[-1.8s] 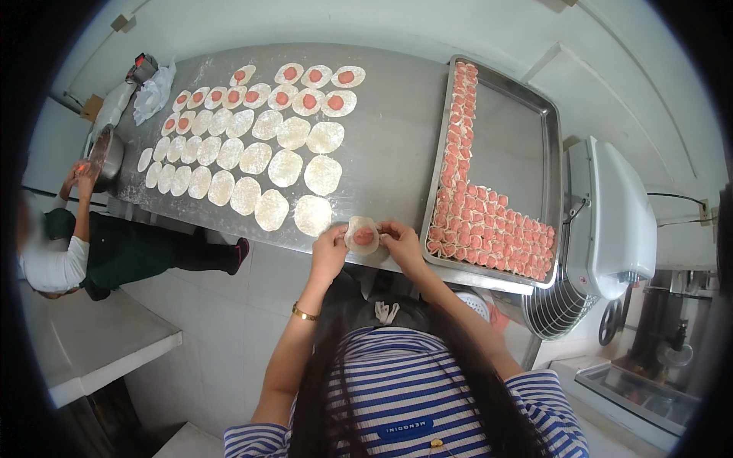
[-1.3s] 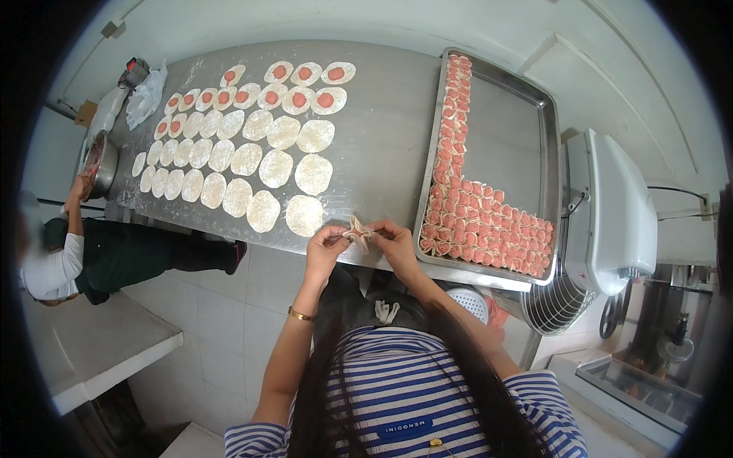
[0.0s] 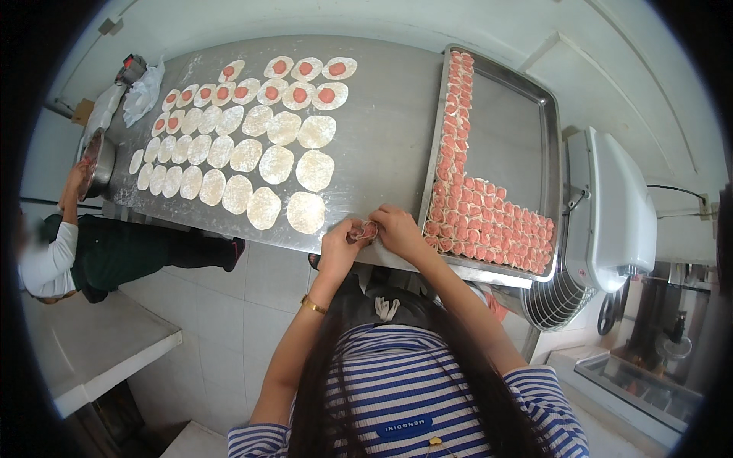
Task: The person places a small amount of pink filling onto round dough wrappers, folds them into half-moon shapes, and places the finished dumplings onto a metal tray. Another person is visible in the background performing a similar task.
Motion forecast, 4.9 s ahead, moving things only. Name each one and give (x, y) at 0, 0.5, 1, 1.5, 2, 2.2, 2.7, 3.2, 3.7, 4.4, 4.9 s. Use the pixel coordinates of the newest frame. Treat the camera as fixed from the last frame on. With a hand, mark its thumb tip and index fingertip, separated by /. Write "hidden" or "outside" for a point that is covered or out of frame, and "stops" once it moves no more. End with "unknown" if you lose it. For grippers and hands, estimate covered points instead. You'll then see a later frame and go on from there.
dumpling wrapper with pink filling: (364, 231) (361, 230) (362, 230) (362, 227) (362, 224) (358, 223) (508, 181) (501, 191) (499, 191) (499, 194) hidden
left hand: (368, 236)/(359, 227) (367, 237)/(359, 227) (368, 237)/(361, 226) (366, 235)/(359, 226) (360, 232)/(357, 224) (357, 232)/(352, 221) (320, 247)/(320, 236) (335, 243)/(337, 231) (339, 239)/(343, 228) (340, 234)/(346, 223) (310, 226)/(313, 215)
right hand: (379, 225)/(372, 219) (379, 227)/(369, 219) (379, 229)/(370, 221) (378, 226)/(367, 215) (378, 227)/(366, 217) (375, 227)/(364, 217) (505, 189)/(509, 173) (506, 197)/(500, 185) (506, 196)/(496, 183) (506, 199)/(496, 195) (399, 113)/(388, 96)

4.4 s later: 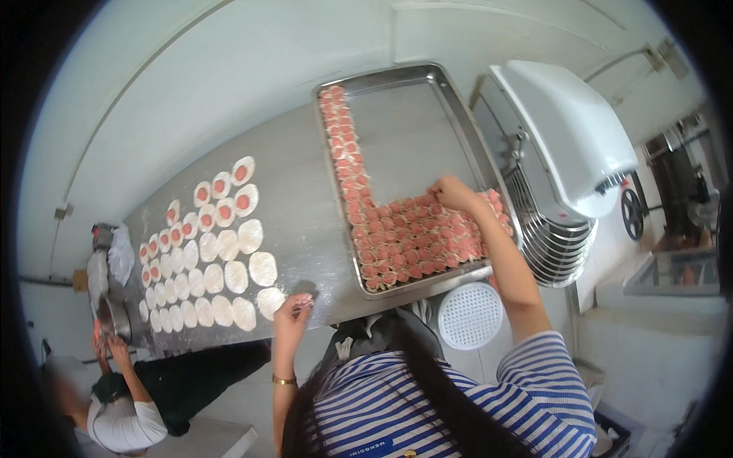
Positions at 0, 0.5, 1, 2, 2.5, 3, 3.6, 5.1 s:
dumpling wrapper with pink filling: (242, 172) (242, 172) (257, 169) (307, 263) (306, 260) (295, 265) (306, 274) (315, 276)
left hand: (306, 308)/(307, 297) (281, 312)/(279, 302) (272, 323)/(269, 315) (308, 276)/(304, 271) (308, 270)/(305, 259) (306, 272)/(301, 268) (318, 278)/(312, 273) (330, 279)/(325, 270)
right hand: (442, 196)/(432, 197) (306, 181)/(290, 171) (278, 184)/(275, 169) (334, 260)/(335, 248) (326, 260)/(324, 251) (312, 262)/(310, 254) (332, 271)/(323, 259) (339, 271)/(332, 266)

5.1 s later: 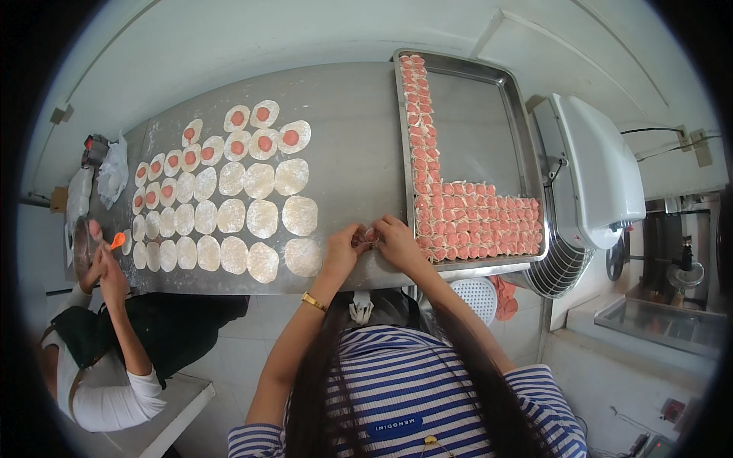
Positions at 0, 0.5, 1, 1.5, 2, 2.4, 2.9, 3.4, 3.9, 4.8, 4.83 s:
dumpling wrapper with pink filling: (366, 236) (371, 231) (366, 227) (368, 226) (360, 228) (497, 178) (492, 185) (489, 184) (488, 184) hidden hidden
dumpling wrapper with pink filling: (292, 137) (292, 137) (292, 137) (292, 137) (292, 137) (292, 137) (292, 137) (292, 137) (292, 137) (333, 180) (338, 187)
left hand: (369, 242)/(365, 232) (366, 241)/(363, 228) (369, 236)/(365, 223) (367, 233)/(362, 221) (347, 238)/(343, 224) (334, 254)/(330, 241) (353, 264)/(351, 250) (350, 265)/(349, 252) (335, 267)/(335, 253) (323, 264)/(321, 253) (326, 258)/(325, 247)
right hand: (382, 236)/(375, 230) (378, 229)/(373, 219) (379, 227)/(372, 220) (380, 228)/(372, 215) (373, 231)/(364, 221) (496, 182)/(495, 170) (493, 189)/(488, 180) (495, 187)/(485, 180) (496, 188)/(486, 181) (359, 201)/(348, 183) (364, 209)/(353, 192)

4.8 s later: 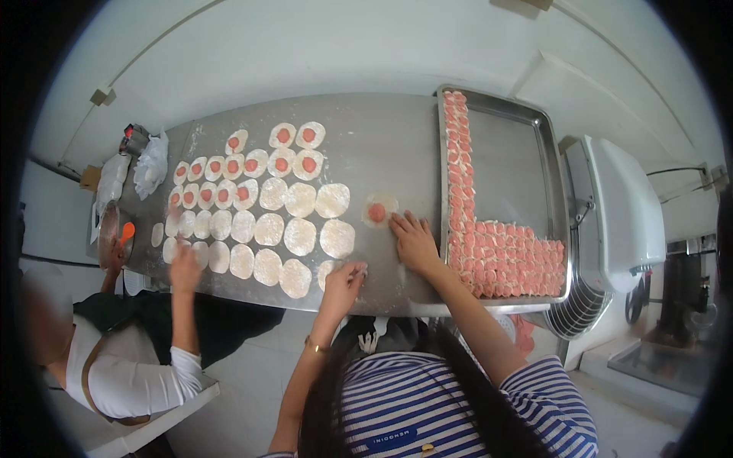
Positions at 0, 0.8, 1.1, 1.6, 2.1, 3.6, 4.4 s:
dumpling wrapper with pink filling: (378, 212) (391, 237) (390, 240) (390, 238) (397, 244) (400, 256) (402, 252)
left hand: (359, 277)/(358, 267) (377, 243)/(371, 236) (377, 248)/(373, 232) (378, 243)/(376, 241) (384, 251)/(381, 246) (401, 263)/(397, 252) (397, 259)/(396, 245)
right hand: (399, 235)/(391, 217) (402, 238)/(406, 227) (403, 244)/(401, 230) (396, 241)/(395, 234) (406, 249)/(404, 232) (411, 258)/(406, 251) (411, 254)/(407, 242)

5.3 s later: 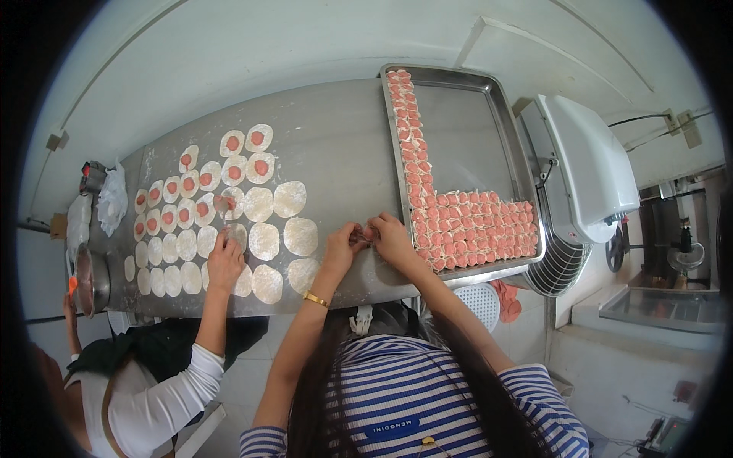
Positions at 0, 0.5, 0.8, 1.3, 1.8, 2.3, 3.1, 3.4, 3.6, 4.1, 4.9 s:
dumpling wrapper with pink filling: (364, 234) (434, 192) (500, 188) (489, 189) (489, 185) (486, 189) (494, 193) (488, 191) (490, 194) (490, 194) hidden
left hand: (363, 242)/(360, 230) (338, 262)/(333, 248) (340, 270)/(335, 258) (358, 281)/(355, 267) (363, 286)/(362, 273) (364, 288)/(362, 276) (362, 290)/(362, 276) (361, 289)/(361, 278) (362, 287)/(360, 276) (363, 287)/(363, 276) (338, 277)/(335, 266)
right hand: (373, 233)/(369, 226) (442, 201)/(437, 186) (500, 190)/(496, 182) (495, 193)/(489, 188) (492, 187)/(487, 181) (490, 193)/(485, 189) (497, 195)/(490, 188) (496, 194)/(487, 187) (498, 193)/(486, 186) (500, 188)/(485, 180) (408, 155)/(398, 141)

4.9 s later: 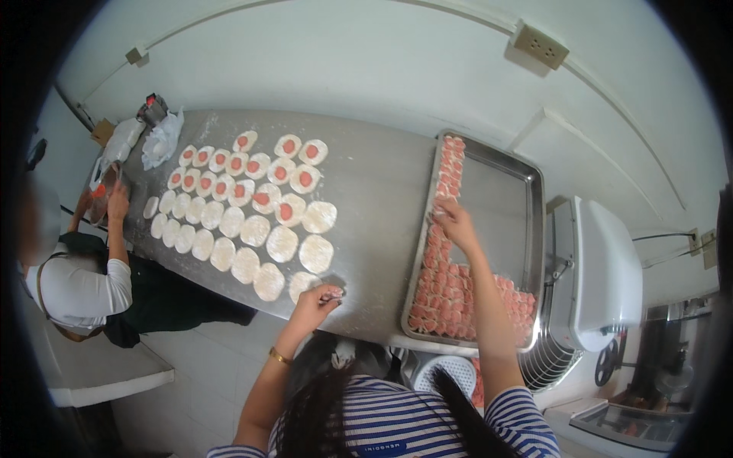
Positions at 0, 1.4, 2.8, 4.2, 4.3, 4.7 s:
dumpling wrapper with pink filling: (313, 151) (368, 271) (367, 268) (368, 288) stops
left hand: (335, 303)/(337, 293) (353, 276)/(349, 269) (358, 272)/(354, 267) (369, 296)/(366, 284) stops
right hand: (439, 218)/(434, 203) (384, 282)/(391, 269) (377, 280)/(379, 269) (375, 289)/(377, 281) stops

